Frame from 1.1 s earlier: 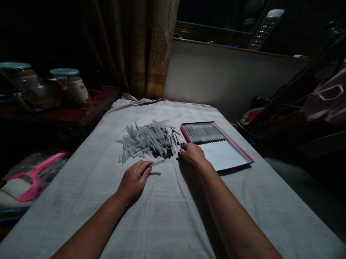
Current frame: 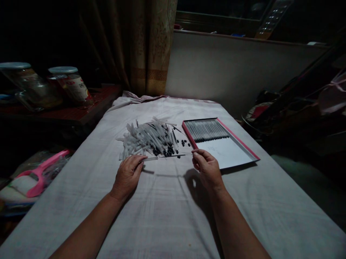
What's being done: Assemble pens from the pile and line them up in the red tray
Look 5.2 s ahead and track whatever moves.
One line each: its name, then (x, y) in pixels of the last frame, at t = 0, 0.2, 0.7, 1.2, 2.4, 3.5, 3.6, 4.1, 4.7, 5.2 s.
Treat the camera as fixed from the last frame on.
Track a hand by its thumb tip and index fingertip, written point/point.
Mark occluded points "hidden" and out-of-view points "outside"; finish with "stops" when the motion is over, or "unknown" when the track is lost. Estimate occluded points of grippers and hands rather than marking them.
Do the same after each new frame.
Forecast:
translucent pen barrel: (148, 159) (149, 160) (150, 160) (150, 161) (156, 164) (160, 168) stops
small black end plug: hidden hidden hidden hidden (172, 161) (168, 168) stops
left hand: (143, 162)/(147, 158) (144, 163)/(148, 158) (144, 164)/(149, 159) (144, 164)/(148, 159) (149, 168)/(154, 162) (152, 171)/(157, 166) stops
right hand: (193, 152)/(192, 153) (190, 153)/(189, 154) (191, 154)/(189, 154) (193, 153)/(191, 153) (174, 164)/(170, 161) (169, 167)/(168, 172) (169, 169)/(167, 168) stops

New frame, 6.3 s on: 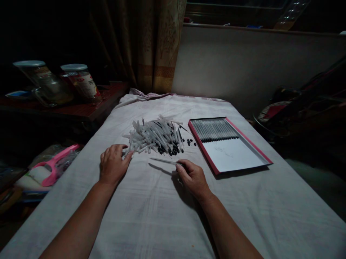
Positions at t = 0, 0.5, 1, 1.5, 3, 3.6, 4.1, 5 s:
translucent pen barrel: (164, 161) (164, 162) (164, 163) (166, 157) (164, 172) (163, 167) (212, 127) (207, 127)
translucent pen cap: hidden (131, 153) (134, 152) (137, 153) (155, 168) (154, 163) hidden hidden
left hand: (132, 152)/(129, 148) (133, 153)/(131, 152) (136, 154)/(135, 151) (140, 154)/(137, 151) (160, 170)/(159, 168) (159, 165)/(157, 159) (152, 156)/(151, 152) (153, 158)/(153, 155)
right hand: (178, 166)/(175, 167) (178, 166)/(175, 166) (178, 167)/(174, 166) (182, 163)/(178, 161) (172, 176)/(169, 183) (174, 172)/(169, 173) (213, 128)/(212, 129) (208, 128)/(207, 129)

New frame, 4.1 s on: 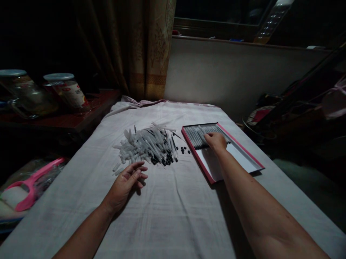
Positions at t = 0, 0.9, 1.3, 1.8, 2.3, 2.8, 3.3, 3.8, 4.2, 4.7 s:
translucent pen barrel: (174, 148) (174, 148) (174, 148) (174, 148) (174, 149) (172, 157) (152, 176) (148, 172) (146, 171) (145, 171)
thin ink refill: hidden hidden hidden hidden hidden hidden hidden (174, 143) (182, 151) (163, 160)
left hand: (143, 169)/(143, 164) (144, 171)/(145, 167) (144, 172)/(145, 167) (144, 171)/(145, 167) (143, 173)/(146, 169) (145, 179)/(147, 169) (148, 181)/(152, 175) (145, 177)/(148, 172) (142, 175)/(146, 169) (142, 176)/(146, 169)
right hand: (205, 135)/(205, 135) (200, 135)/(200, 135) (203, 134)/(202, 134) (197, 132)/(194, 131) (175, 156)/(178, 155) (184, 159)/(182, 159) (166, 165)/(163, 166) (177, 150)/(176, 151) (200, 137)/(198, 140) (177, 144)/(176, 147)

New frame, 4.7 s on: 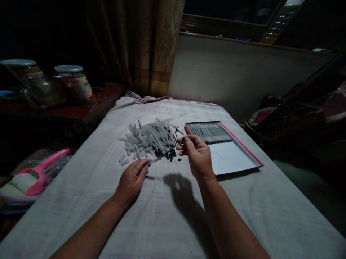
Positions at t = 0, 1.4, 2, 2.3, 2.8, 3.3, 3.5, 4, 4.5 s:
translucent pen barrel: (151, 162) (160, 168) (162, 170) stops
left hand: (147, 166)/(151, 161) (152, 172)/(157, 166) (153, 174)/(159, 169) stops
right hand: (183, 137)/(182, 140) (171, 169)/(170, 166) (171, 170)/(170, 177) (171, 172)/(169, 173) (172, 173)/(169, 170) (172, 174)/(169, 170) (172, 173)/(169, 172) (172, 174)/(170, 174) (172, 174)/(170, 176)

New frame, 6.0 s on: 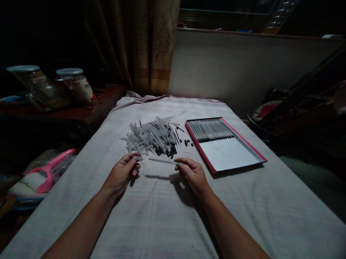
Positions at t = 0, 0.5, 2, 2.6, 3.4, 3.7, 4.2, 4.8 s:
translucent pen barrel: (162, 161) (159, 163) (210, 128) (208, 129) hidden hidden hidden hidden
translucent pen cap: (138, 158) (144, 162) hidden hidden hidden hidden hidden hidden
translucent pen barrel: hidden hidden hidden hidden hidden hidden (174, 139) (156, 162)
left hand: (140, 157)/(141, 155) (146, 160)/(145, 159) (148, 158)/(147, 156) (148, 159)/(148, 158) (148, 160)/(148, 158) (148, 160)/(148, 158) (148, 161)/(149, 158) (151, 168)/(155, 164)
right hand: (178, 164)/(173, 162) (174, 166)/(170, 164) (214, 129)/(213, 130) (210, 130)/(209, 131) (177, 133)/(177, 134) (172, 137)/(176, 135) (177, 139)/(178, 138) (165, 154)/(161, 153)

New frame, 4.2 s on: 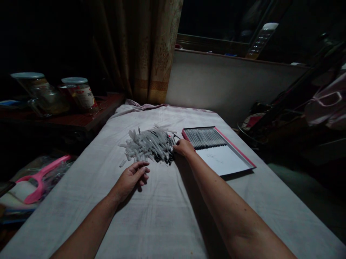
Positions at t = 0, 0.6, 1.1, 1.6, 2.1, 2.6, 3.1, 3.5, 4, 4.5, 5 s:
translucent pen barrel: (172, 146) (156, 168) (153, 165) (152, 163) (153, 164) (157, 165) (149, 164) (156, 168) (159, 171) stops
thin ink refill: hidden hidden (173, 142) (180, 145) (179, 153) (169, 161) hidden hidden hidden hidden hidden
small black end plug: hidden hidden hidden hidden hidden hidden (171, 161) (174, 165) (170, 169) (171, 172) (171, 172)
left hand: (149, 168)/(149, 165) (151, 174)/(154, 170) (150, 171)/(152, 165) (146, 170)/(150, 164) (145, 169)/(148, 164) (148, 171)/(151, 167) (145, 169)/(148, 167) (148, 172)/(151, 168) (150, 175)/(154, 171) stops
right hand: (175, 147)/(176, 146) (165, 160)/(160, 160) (175, 148)/(175, 148) (188, 145)/(187, 146) (194, 145)/(192, 148) (174, 158)/(169, 159) (171, 164)/(170, 162) (173, 167)/(171, 163) (170, 172)/(168, 168) (171, 173)/(168, 174) (172, 175)/(170, 175)

